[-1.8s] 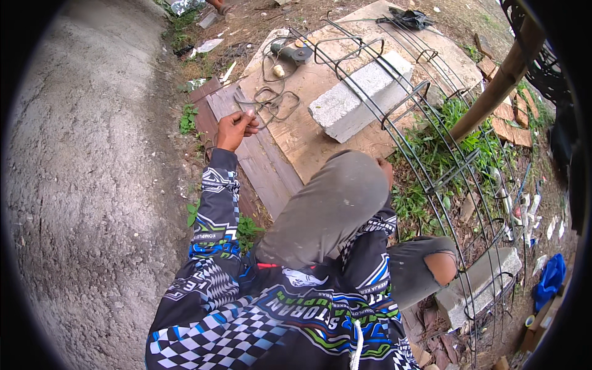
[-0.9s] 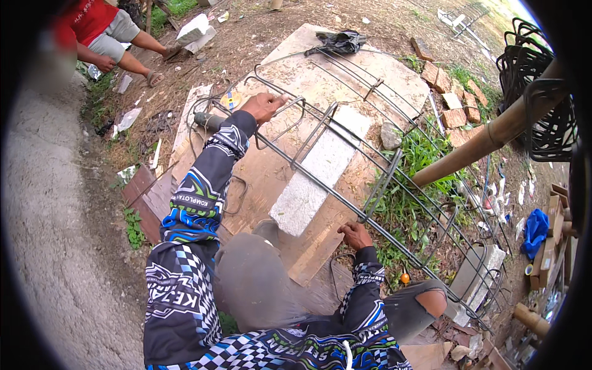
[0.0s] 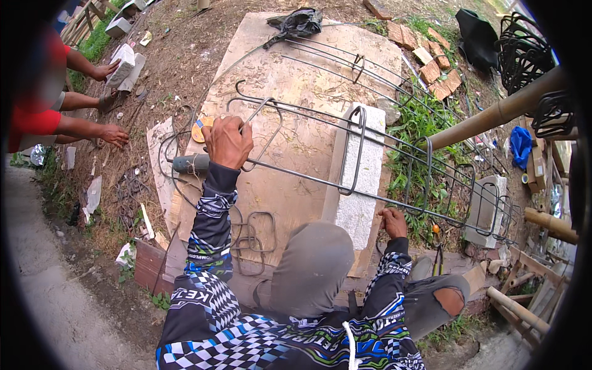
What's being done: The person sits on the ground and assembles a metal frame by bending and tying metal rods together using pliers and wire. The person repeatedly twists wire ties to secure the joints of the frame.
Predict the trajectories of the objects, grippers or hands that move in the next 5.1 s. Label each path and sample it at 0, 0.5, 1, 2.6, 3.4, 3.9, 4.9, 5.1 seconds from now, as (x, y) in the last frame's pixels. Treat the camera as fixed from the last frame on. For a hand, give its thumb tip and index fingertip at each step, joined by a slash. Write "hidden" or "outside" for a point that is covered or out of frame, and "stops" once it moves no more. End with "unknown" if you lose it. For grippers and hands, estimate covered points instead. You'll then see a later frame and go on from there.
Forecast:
rectangular rebar stirrup: (260, 133) (224, 117) (238, 54) hidden hidden hidden hidden hidden
left hand: (248, 124)/(239, 130) (203, 130)/(205, 130) (220, 55)/(216, 53) (395, 176)/(382, 171) (385, 176)/(376, 175) (418, 194)/(402, 199) (414, 201)/(400, 203) (415, 202)/(402, 202)
right hand: (384, 209)/(379, 215) (380, 205)/(376, 212) (373, 223)/(370, 225) (385, 230)/(379, 225) (390, 192)/(384, 191) (400, 213)/(394, 206) (417, 191)/(422, 185) (408, 198)/(414, 190)

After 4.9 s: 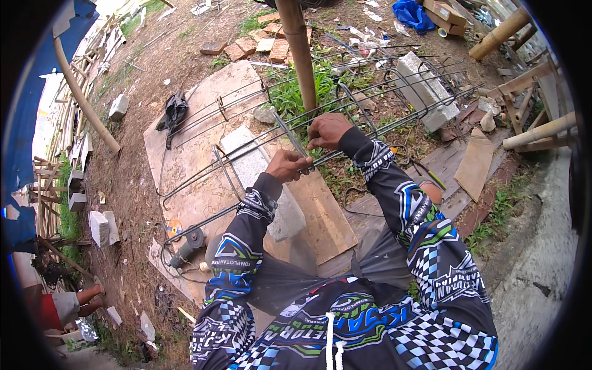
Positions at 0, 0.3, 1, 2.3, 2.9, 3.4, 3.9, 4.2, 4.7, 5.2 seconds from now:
green-handled pliers: (424, 170) (424, 170) (424, 170) (424, 170) (424, 170) (424, 170) (442, 187) (449, 128) (344, 162) (340, 165)
left hand: (312, 158)/(307, 169) (314, 158)/(310, 167) (317, 154)/(312, 164) (317, 157)/(312, 168) (315, 159)/(308, 170) (308, 156)/(303, 172) (312, 154)/(306, 169) (319, 151)/(313, 166) (325, 147)/(319, 159) (329, 147)/(321, 157)
right hand: (313, 149)/(315, 140) (320, 157)/(325, 147) (325, 174)/(321, 160) (318, 174)/(323, 173) (366, 143)/(364, 153) (419, 188)/(431, 181) (432, 206)/(435, 199) (447, 161)/(441, 139) (385, 173)/(357, 148) (382, 169)/(370, 153)

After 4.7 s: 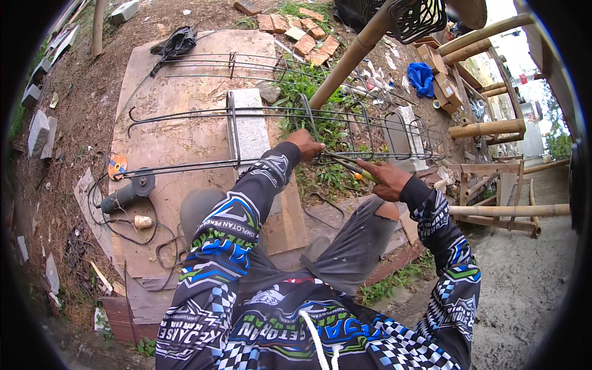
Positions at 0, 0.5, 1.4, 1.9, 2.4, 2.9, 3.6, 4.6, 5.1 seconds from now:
green-handled pliers: (352, 165) (347, 166) (346, 179) (351, 163) (354, 138) (354, 158) (351, 171) (353, 168) (341, 173)
left hand: (323, 146)/(309, 155) (329, 148)/(313, 154) (327, 149)/(319, 153) (329, 142)/(316, 155) (326, 139)/(314, 150) (325, 141)/(311, 151) (329, 143)/(316, 154) (329, 140)/(320, 144) (325, 139)/(313, 146)
right hand: (376, 188)/(359, 159) (374, 184)/(370, 168) (359, 197)/(362, 191) (378, 182)/(377, 157) (377, 139)/(359, 117) (375, 166)/(383, 155) (377, 192)/(378, 166) (374, 193)/(374, 175) (358, 204)/(361, 180)

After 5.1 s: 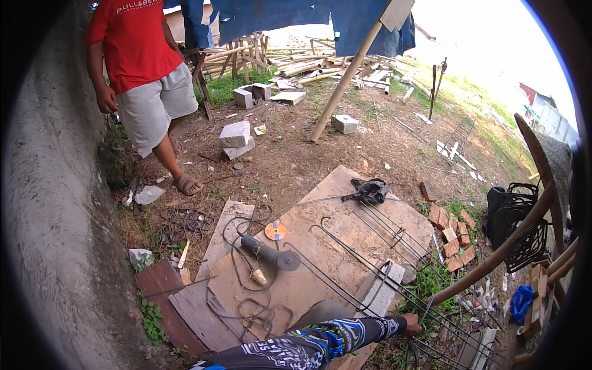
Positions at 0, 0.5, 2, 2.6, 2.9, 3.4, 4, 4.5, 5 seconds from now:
thin tie wire: hidden hidden hidden (435, 329) (357, 324) (355, 305) (358, 305) (363, 311) (364, 302)
left hand: (420, 327)/(408, 328) (417, 326)/(402, 332) (446, 338)/(443, 341) (446, 312)/(446, 319) (373, 278)/(369, 274) (364, 293)/(364, 292) (373, 300)/(356, 303) stops
right hand: outside/(421, 368) outside outside (427, 340)/(419, 337) (360, 336)/(357, 338) (352, 314)/(350, 313) (353, 311)/(351, 307) (366, 320)/(364, 318) (370, 303)/(374, 303)

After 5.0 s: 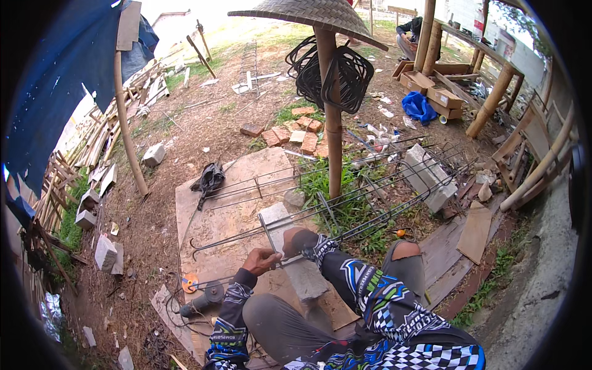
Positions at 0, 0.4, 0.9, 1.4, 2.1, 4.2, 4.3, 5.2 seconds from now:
green-handled pliers: hidden (428, 294) (428, 294) (428, 294) (414, 253) (323, 267) (322, 267) (320, 275)
right hand: (285, 254)/(290, 248) (287, 264)/(291, 261) (288, 278)/(289, 273) (289, 256)/(293, 257) (415, 253)/(423, 247) (335, 276)/(315, 267) (334, 277)/(315, 267) (318, 283)/(312, 277)

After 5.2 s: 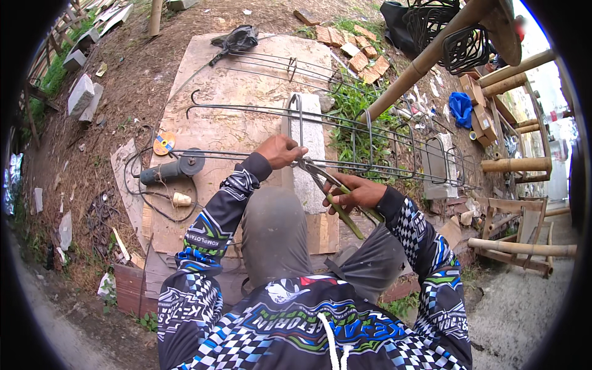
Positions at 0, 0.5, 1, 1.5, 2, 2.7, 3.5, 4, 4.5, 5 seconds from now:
green-handled pliers: (335, 192) (328, 198) (327, 198) (337, 163) (332, 169) (332, 163) (325, 200) (333, 190) (320, 191) (315, 194)
right hand: (333, 201)/(326, 190) (327, 214)/(328, 194) (333, 208)/(336, 215) (369, 166)/(368, 149) (358, 188)/(363, 178) (372, 166)/(362, 147) (344, 198)/(327, 221) (345, 212)/(346, 212) (333, 221)/(341, 207) (323, 224)/(332, 211)

